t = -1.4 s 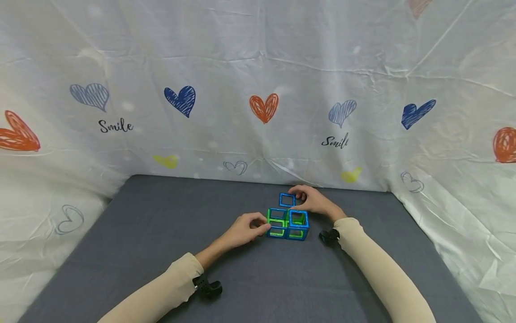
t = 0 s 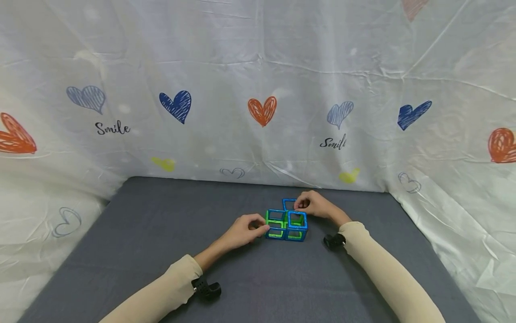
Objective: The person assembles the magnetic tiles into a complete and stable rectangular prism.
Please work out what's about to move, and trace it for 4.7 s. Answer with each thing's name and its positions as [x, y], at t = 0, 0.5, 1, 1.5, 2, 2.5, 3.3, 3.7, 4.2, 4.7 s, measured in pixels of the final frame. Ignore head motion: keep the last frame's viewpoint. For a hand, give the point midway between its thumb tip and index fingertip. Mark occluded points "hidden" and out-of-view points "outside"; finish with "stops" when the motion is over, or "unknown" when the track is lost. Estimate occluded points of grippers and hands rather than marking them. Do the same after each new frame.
blue square magnetic tile: [291, 205] [299, 206] [310, 203] [312, 203] [302, 208] [289, 212] [278, 216] stops
left hand: [267, 228] [266, 228] [267, 229] [267, 229] [268, 229] [268, 229] [267, 229] [267, 229] [264, 226] [267, 217]
right hand: [294, 211] [302, 213] [313, 211] [314, 212] [306, 217] [291, 221] [279, 226] [279, 228] [294, 217] [304, 220]

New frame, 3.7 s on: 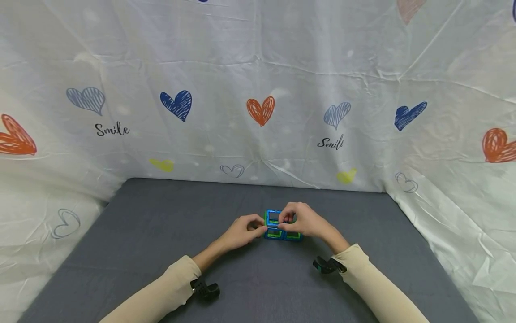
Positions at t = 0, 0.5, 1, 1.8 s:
left hand: [265, 228] [263, 225] [266, 216] [266, 218]
right hand: [277, 227] [292, 216] [302, 219] [301, 220]

